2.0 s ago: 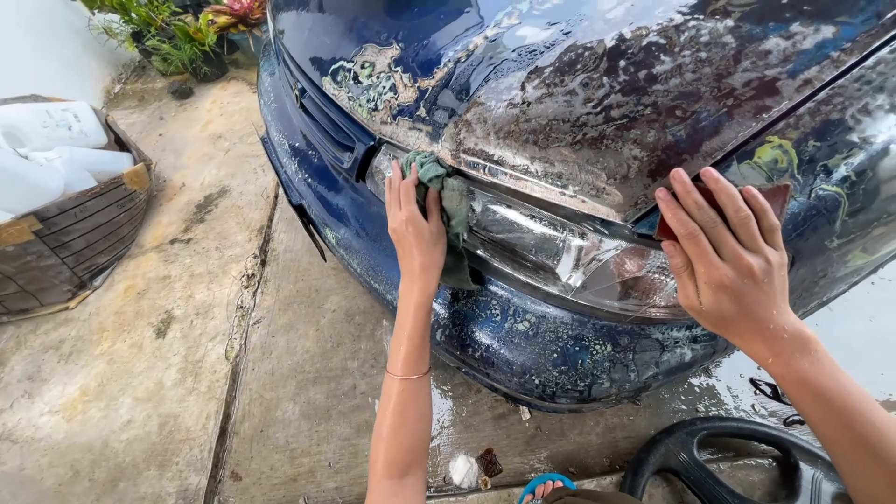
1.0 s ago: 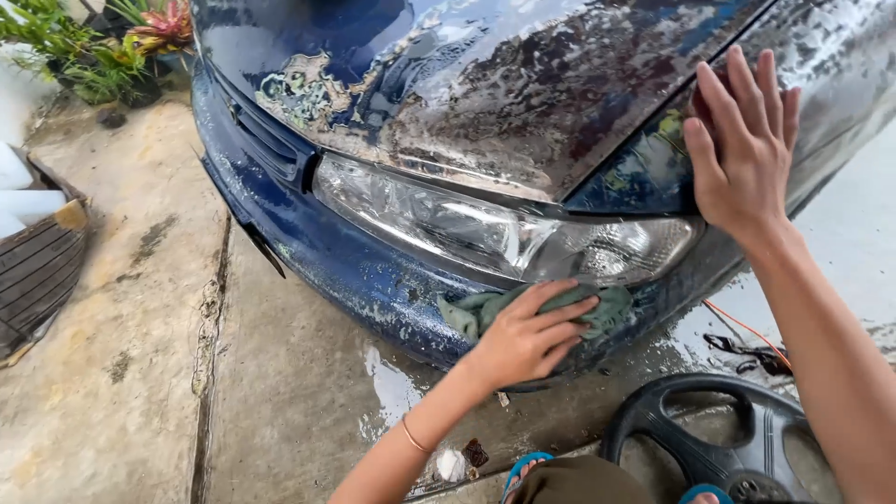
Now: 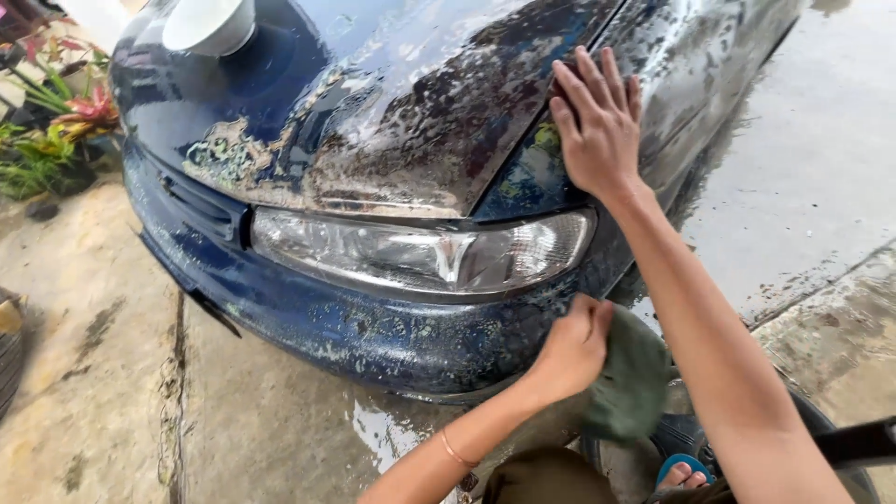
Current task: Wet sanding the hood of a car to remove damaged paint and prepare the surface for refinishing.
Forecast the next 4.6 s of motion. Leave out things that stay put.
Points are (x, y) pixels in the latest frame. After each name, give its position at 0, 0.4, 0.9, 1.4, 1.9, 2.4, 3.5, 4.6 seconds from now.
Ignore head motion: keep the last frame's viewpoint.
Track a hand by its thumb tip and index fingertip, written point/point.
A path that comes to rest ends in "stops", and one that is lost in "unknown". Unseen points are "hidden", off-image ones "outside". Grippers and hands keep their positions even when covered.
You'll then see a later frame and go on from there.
green cloth rag: (626, 375) (627, 370) (543, 217) (453, 330) (469, 329) (468, 319) (458, 327) (458, 327)
reddish-brown sandpaper: (591, 95) (589, 93) (592, 103) (584, 99) (582, 97) (582, 99) (571, 115) (660, 9)
left hand: (607, 302)/(602, 323) (626, 272)/(630, 301) (487, 179)/(512, 197) (394, 309)/(400, 295) (485, 338)/(441, 310) (474, 323)/(434, 291) (512, 303)/(432, 251) (541, 213)/(478, 161)
right hand: (554, 98)/(558, 60) (551, 102)/(552, 65) (574, 112)/(562, 72) (556, 106)/(551, 71) (555, 100)/(553, 68) (554, 104)/(551, 72) (543, 132)/(558, 80) (651, 6)/outside

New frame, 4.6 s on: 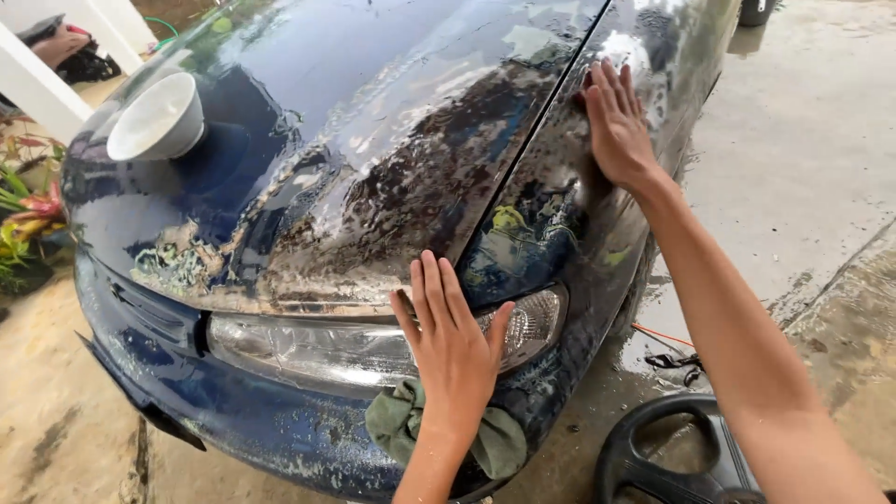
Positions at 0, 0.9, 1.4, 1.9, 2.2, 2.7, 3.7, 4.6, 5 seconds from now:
green cloth rag: (441, 428) (441, 428) (441, 428) (441, 428) (441, 428) (441, 428) (441, 428) (441, 428) (487, 410)
reddish-brown sandpaper: (602, 92) (505, 105) (441, 151) (417, 259) (413, 220) (410, 270) (328, 252) (364, 287) (364, 287)
left hand: (516, 304)/(442, 258) (542, 259)/(488, 219) (487, 326)/(437, 294) (486, 262)/(437, 217) (484, 237)/(442, 186) (470, 279)/(410, 236) (367, 241)/(330, 218) (405, 330)/(341, 292) (482, 417)/(460, 389)
right hand: (593, 92)/(597, 61) (487, 154)/(477, 118) (406, 164)/(416, 122) (505, 166)/(431, 168) (534, 149)/(480, 149) (499, 177)/(474, 166) (447, 235)/(437, 227) (427, 193)/(436, 163) (427, 193)/(437, 171)

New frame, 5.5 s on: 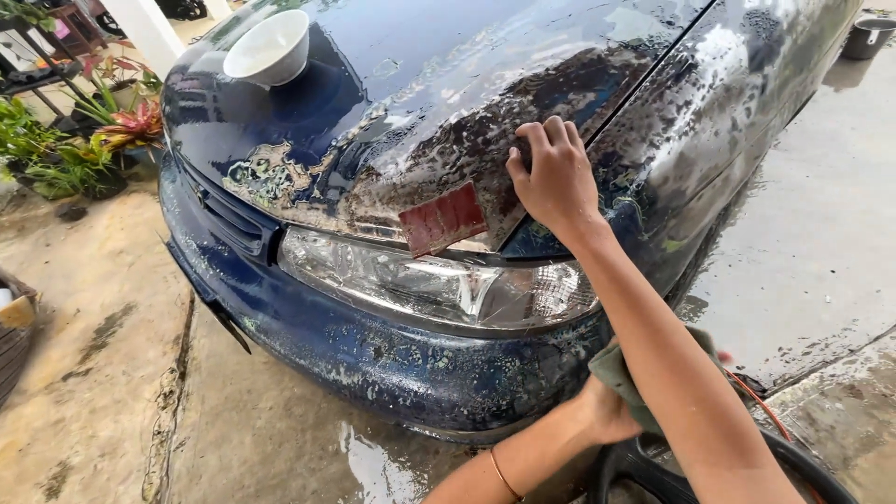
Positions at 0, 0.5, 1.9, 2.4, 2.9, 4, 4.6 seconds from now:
green cloth rag: (637, 375) (632, 380) (447, 357) stops
reddish-brown sandpaper: (442, 220) (442, 220) (442, 220) (441, 219) (427, 189) (447, 207) (471, 239)
left hand: (612, 312)/(644, 313) (595, 300)/(675, 332) (494, 357)/(465, 328) (439, 228)/(426, 190) (441, 210)/(439, 171) (473, 225)/(485, 198) (502, 259)/(499, 211)
right hand: (516, 150)/(522, 138) (516, 150)/(521, 138) (515, 168)/(519, 153) (511, 242)/(500, 201) (490, 259)/(473, 237) (439, 396)/(416, 365) (440, 393)/(425, 369)

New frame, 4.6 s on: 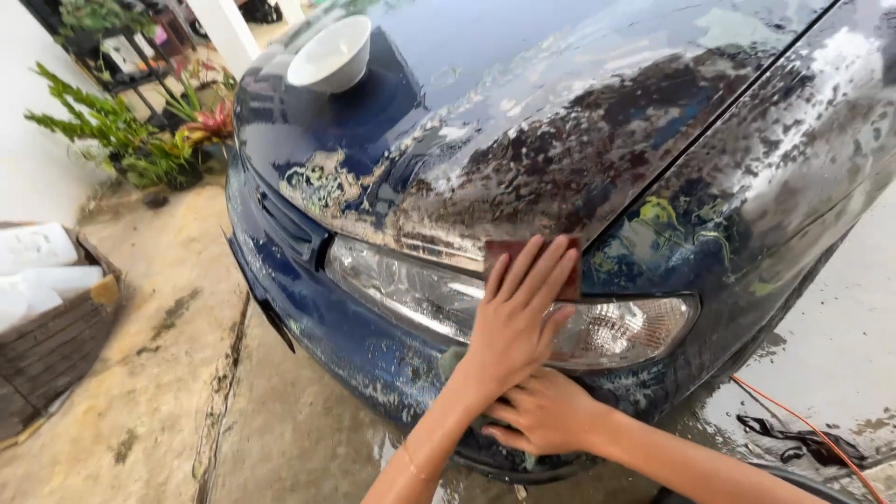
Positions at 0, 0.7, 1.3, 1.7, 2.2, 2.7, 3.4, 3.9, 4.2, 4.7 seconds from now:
reddish-brown sandpaper: (532, 267) (434, 209) (486, 225) (438, 182) (490, 191) (531, 173) (573, 162) (608, 158) (606, 160) (550, 199)
left hand: (565, 292)/(567, 237) (469, 211)/(466, 183) (503, 233)/(511, 213) (469, 181)/(458, 153) (545, 198)/(539, 158) (591, 190)/(584, 150) (634, 183)/(636, 142) (677, 195)/(674, 144) (674, 198)/(676, 153) (597, 229)/(605, 186)

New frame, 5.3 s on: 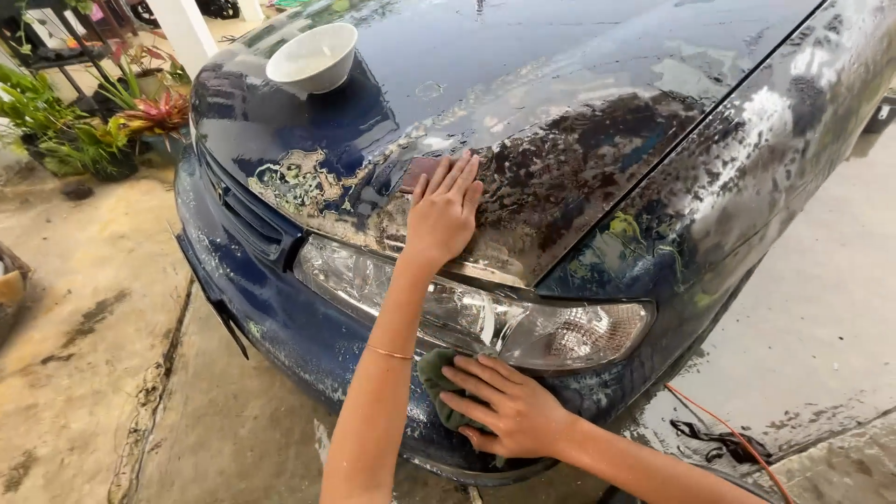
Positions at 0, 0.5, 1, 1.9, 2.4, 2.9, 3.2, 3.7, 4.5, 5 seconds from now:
reddish-brown sandpaper: (434, 175) (467, 255) (527, 230) (551, 207) (605, 173) (600, 159) stops
left hand: (486, 186)/(481, 156) (515, 289)/(525, 254) (476, 269)/(431, 245) (558, 277)/(524, 240) (561, 274)/(528, 232) (555, 268)/(529, 223) (558, 273)/(531, 227) stops
right hand: (460, 428)/(439, 391) (561, 281)/(538, 250) (524, 274)/(518, 195) (531, 227)/(539, 168) (570, 191)/(586, 143) (568, 185)/(582, 138) (566, 185)/(586, 138) (571, 189)/(589, 141) stops

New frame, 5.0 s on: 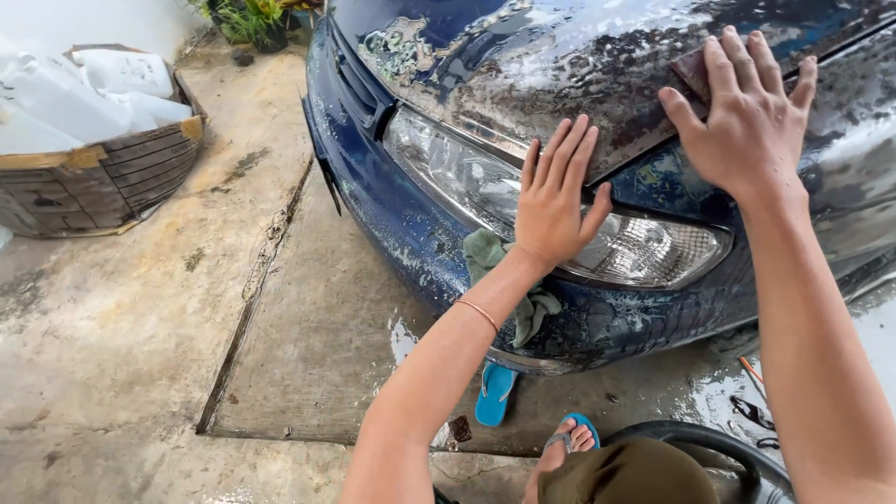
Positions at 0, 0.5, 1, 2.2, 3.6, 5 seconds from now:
reddish-brown sandpaper: (707, 67) (711, 75) (711, 80) (709, 55) (696, 28) (678, 46)
left hand: (611, 183)/(597, 130) (613, 188)/(601, 137) (610, 192)/(599, 141) (589, 188)/(590, 153) (589, 190)/(584, 167) (584, 191)/(588, 172)
right hand: (664, 90)/(711, 38) (667, 94)/(715, 45) (666, 96)/(715, 47) (677, 75)/(692, 40) (647, 45)/(655, 18) (650, 65)/(667, 21)

